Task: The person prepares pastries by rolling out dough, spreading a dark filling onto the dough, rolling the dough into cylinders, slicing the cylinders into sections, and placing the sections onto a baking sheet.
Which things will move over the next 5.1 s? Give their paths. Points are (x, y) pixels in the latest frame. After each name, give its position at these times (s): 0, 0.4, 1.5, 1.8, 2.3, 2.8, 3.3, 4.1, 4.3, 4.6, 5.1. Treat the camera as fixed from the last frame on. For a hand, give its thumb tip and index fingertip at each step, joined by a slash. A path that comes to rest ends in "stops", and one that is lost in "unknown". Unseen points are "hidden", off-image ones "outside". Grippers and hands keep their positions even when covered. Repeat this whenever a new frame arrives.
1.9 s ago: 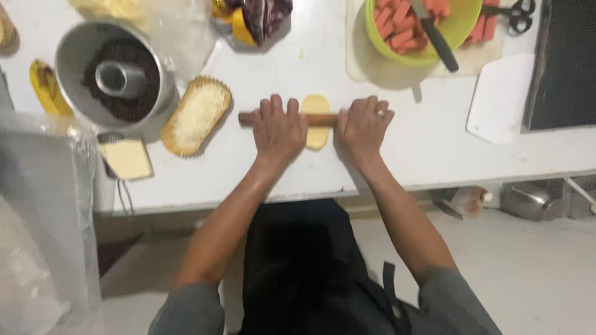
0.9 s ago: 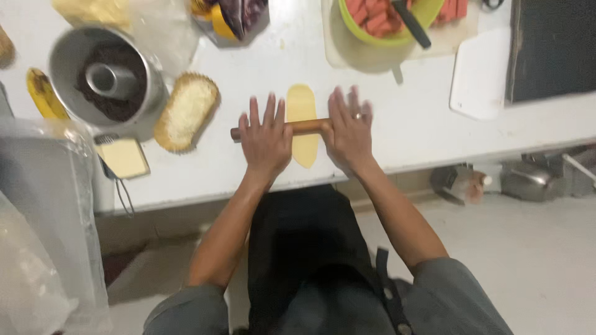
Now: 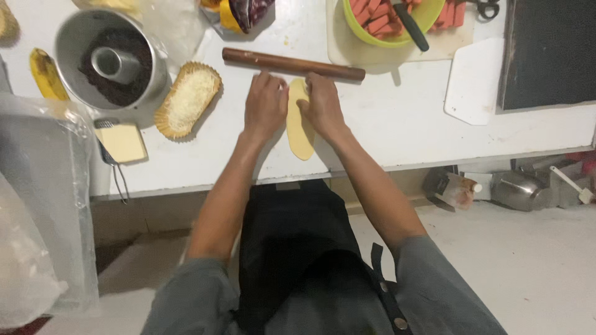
flat oval piece of dough: (299, 119) (302, 136) (308, 142) (298, 95) (300, 122) (298, 122) stops
left hand: (285, 86)/(283, 81) (299, 113)/(300, 111) (297, 132)/(303, 125) (293, 119)/(296, 117) (295, 154)/(292, 157) (295, 169)/(294, 159) (302, 177)/(308, 159) (193, 161)/(194, 154) (143, 162)/(143, 151) (146, 187)/(145, 177) (163, 186)/(163, 176)
right hand: (300, 103)/(307, 80) (308, 113)/(308, 108) (317, 130)/(310, 120) (312, 116)/(305, 112) (312, 151)/(309, 151) (308, 174)/(307, 159) (300, 186)/(297, 165) (295, 165)/(294, 154) (254, 171)/(250, 155) (209, 147)/(208, 135) (152, 89)/(142, 71)

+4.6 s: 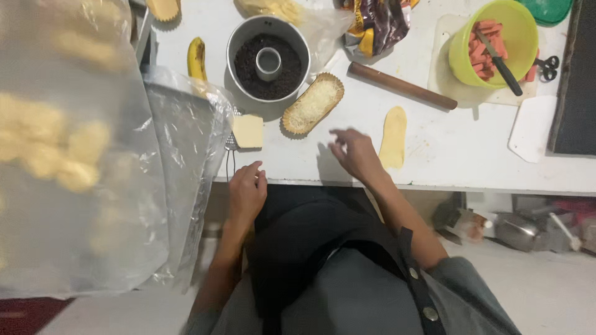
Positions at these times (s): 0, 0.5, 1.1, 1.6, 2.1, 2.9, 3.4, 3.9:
brown and yellow filling bag: (379, 24) (379, 24) outside outside (377, 36) (391, 27) (379, 28) (381, 24)
left hand: (263, 169)/(262, 160) (275, 171)/(274, 162) (316, 177)/(314, 168) (344, 192)/(336, 184) outside/(355, 0) unknown
right hand: (331, 142)/(329, 131) (316, 83)/(313, 68) outside outside outside outside outside outside

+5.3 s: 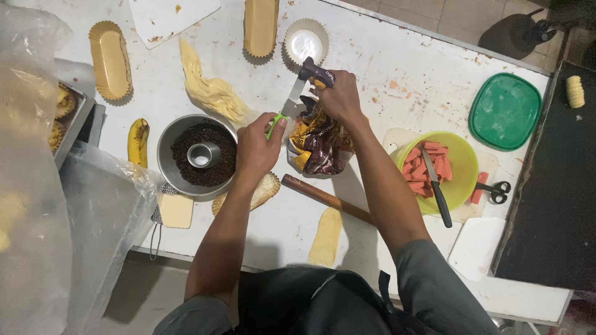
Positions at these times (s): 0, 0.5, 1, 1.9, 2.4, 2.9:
brown and yellow filling bag: (321, 128) (321, 128) (321, 137) (335, 153) stops
green-handled offset spatula: (287, 109) (290, 112) (277, 149) (313, 236) (315, 257) (303, 258)
left hand: (280, 118)/(279, 121) (282, 126)/(284, 127) (271, 163)/(273, 172) (296, 252)/(308, 239) (296, 281)/(305, 265) (283, 270)/(292, 253)
right hand: (321, 90)/(321, 92) (316, 94)/(322, 94) (316, 99)/(340, 76) (364, 271)/(365, 272) (370, 270)/(371, 272) (368, 267)/(368, 269)

